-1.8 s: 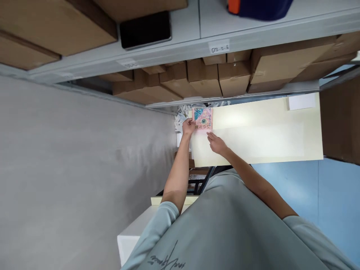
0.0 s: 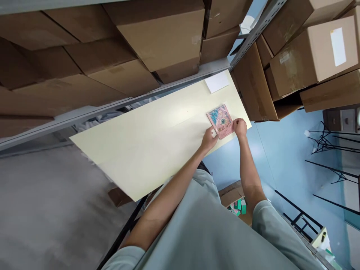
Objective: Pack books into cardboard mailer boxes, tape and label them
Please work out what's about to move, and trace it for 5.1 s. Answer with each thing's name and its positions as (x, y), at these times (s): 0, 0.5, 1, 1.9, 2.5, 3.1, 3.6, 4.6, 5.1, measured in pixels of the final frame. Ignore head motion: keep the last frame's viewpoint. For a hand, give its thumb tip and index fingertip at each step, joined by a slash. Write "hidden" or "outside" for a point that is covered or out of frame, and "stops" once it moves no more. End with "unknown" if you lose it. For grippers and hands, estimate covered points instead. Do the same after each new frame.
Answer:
pink illustrated book: (221, 121) (220, 122) (202, 130) (200, 138) (202, 131) stops
translucent white wrapping sheet: (177, 148) (210, 128) (199, 131) (199, 137) (198, 132) (198, 132) (198, 132) (197, 130) (200, 124)
yellow and black utility knife: hidden hidden hidden outside outside outside outside (204, 127) (192, 127)
left hand: (217, 134)/(214, 126) (217, 134)/(218, 130) (189, 138)/(190, 138) (188, 130)/(191, 128) (185, 8)/(193, 1) (171, 41)/(172, 33) (179, 100)/(179, 95) (194, 136)/(194, 138) (192, 138)/(190, 139)
right hand: (235, 122)/(233, 122) (231, 127)/(230, 128) (193, 144)/(193, 144) (199, 131)/(197, 128) outside outside (210, 20)/(207, 15) (206, 133)/(207, 132) (193, 134)/(193, 129)

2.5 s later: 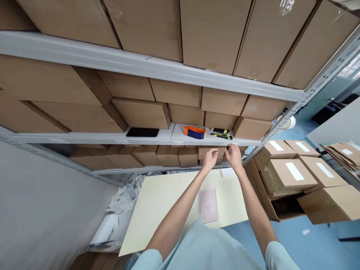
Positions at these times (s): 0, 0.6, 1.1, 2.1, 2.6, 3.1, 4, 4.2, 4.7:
translucent white wrapping sheet: (207, 205) (207, 205) (207, 205) (208, 202) (211, 198) (212, 200) (210, 203) stops
yellow and black utility knife: (222, 136) (220, 135) (224, 149) (213, 200) (205, 198) (202, 197) (203, 205) (203, 210) (204, 225)
left hand: (217, 152)/(219, 151) (212, 157)/(213, 155) (206, 174)/(207, 172) (204, 205)/(203, 208) (202, 208)/(200, 208) (197, 193)/(196, 195) stops
right hand: (226, 149)/(226, 146) (222, 140)/(221, 136) (225, 152)/(225, 151) (213, 206)/(214, 205) (204, 204)/(205, 199) (202, 201)/(203, 194) (204, 212)/(203, 204) (206, 218)/(203, 209) (208, 236)/(204, 224)

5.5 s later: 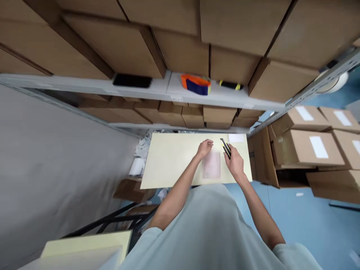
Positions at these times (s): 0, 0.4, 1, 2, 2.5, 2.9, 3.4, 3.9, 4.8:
pink illustrated book: (211, 165) (211, 165) (211, 165) (217, 163) (216, 165) (220, 167) (204, 159) (195, 146) (192, 155)
translucent white wrapping sheet: (211, 165) (211, 165) (211, 165) (216, 164) (215, 165) (221, 167) (205, 159) (196, 146) (192, 155)
yellow and black utility knife: (226, 149) (226, 92) (232, 93) stops
left hand: (211, 145)/(214, 144) (227, 104)/(230, 102) (202, 158)/(203, 156) unknown
right hand: (226, 153)/(228, 145) (231, 96)/(228, 93) (228, 136)/(226, 135) (218, 163)/(219, 164) (216, 165)/(220, 165) (220, 169)/(225, 168) (207, 162)/(213, 157) (195, 158)/(197, 152) (200, 153)/(205, 160)

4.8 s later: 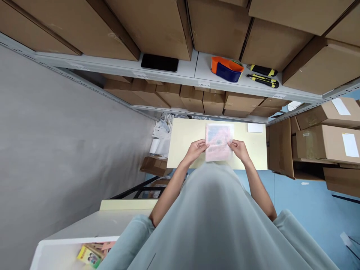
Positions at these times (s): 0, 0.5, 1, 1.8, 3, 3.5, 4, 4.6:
pink illustrated book: (219, 143) (231, 138) (226, 137) (210, 145) (181, 132) stops
translucent white wrapping sheet: (219, 143) (231, 138) (226, 137) (210, 145) (181, 132) stops
left hand: (211, 145)/(210, 144) (228, 155)/(226, 150) (225, 151)/(223, 146) (196, 143)/(198, 142) (172, 137)/(172, 133) (154, 153)/(154, 150) (147, 237)/(141, 233) outside
right hand: (227, 142)/(230, 149) (227, 138)/(224, 139) (221, 140)/(218, 142) (222, 142)/(221, 142) unknown

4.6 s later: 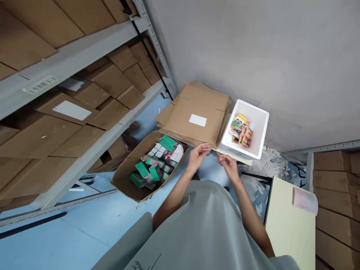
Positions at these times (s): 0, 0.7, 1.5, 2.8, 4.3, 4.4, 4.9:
brown cardboard mailer box: (198, 114) (198, 114) (208, 101) (299, 256) outside outside outside
left hand: (208, 152)/(209, 145) (179, 136)/(177, 135) (179, 114)/(183, 110) (339, 248)/(331, 231) outside outside outside
right hand: (220, 158)/(218, 157) (202, 132)/(205, 141) (191, 146)/(191, 150) outside outside outside outside

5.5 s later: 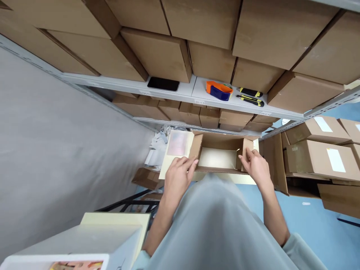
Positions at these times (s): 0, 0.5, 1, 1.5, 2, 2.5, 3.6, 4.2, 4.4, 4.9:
brown cardboard mailer box: (220, 152) (223, 157) (226, 154) (224, 155) (223, 156) (222, 157) (222, 159) (221, 160) (220, 158) (207, 162)
left hand: (198, 162)/(200, 158) (211, 153)/(199, 140) (208, 152)/(204, 141) (201, 149)/(198, 143) (199, 153)/(192, 147) (197, 155)/(192, 148) (198, 157)/(192, 151) (196, 155)/(191, 146) (196, 149)/(195, 133) (206, 97)/(212, 88)
right hand: (241, 156)/(244, 153) (245, 147)/(244, 153) (251, 153)/(252, 150) (252, 156)/(252, 158) (250, 157)/(253, 152) (249, 158)/(250, 152) (247, 159)/(249, 156) (247, 159)/(246, 155) (251, 153)/(255, 142) (215, 96)/(219, 93)

